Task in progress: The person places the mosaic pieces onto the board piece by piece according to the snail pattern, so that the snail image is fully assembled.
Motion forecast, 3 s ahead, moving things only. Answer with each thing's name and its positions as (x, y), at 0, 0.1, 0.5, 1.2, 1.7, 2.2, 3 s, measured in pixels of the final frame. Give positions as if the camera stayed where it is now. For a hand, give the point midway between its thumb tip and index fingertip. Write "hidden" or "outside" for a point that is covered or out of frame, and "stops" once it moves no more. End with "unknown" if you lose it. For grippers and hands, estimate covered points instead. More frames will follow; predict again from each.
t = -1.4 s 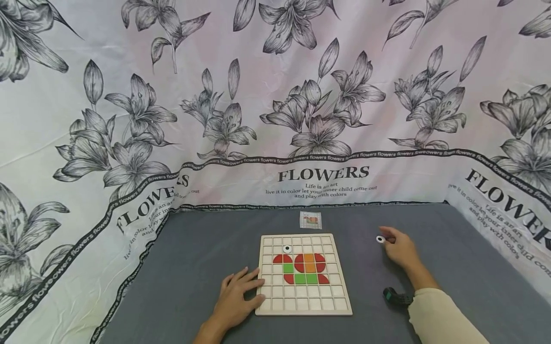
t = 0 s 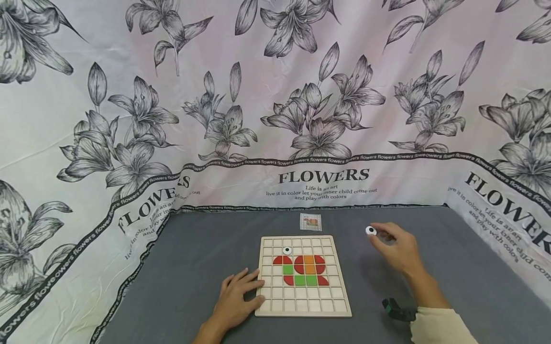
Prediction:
round white eye piece with black pupil: (370, 230) (368, 228) (352, 221) (294, 227) (282, 238) (279, 248) (277, 250)
right hand: (374, 231) (372, 228) (354, 222) (297, 227) (285, 239) (281, 247) (281, 248)

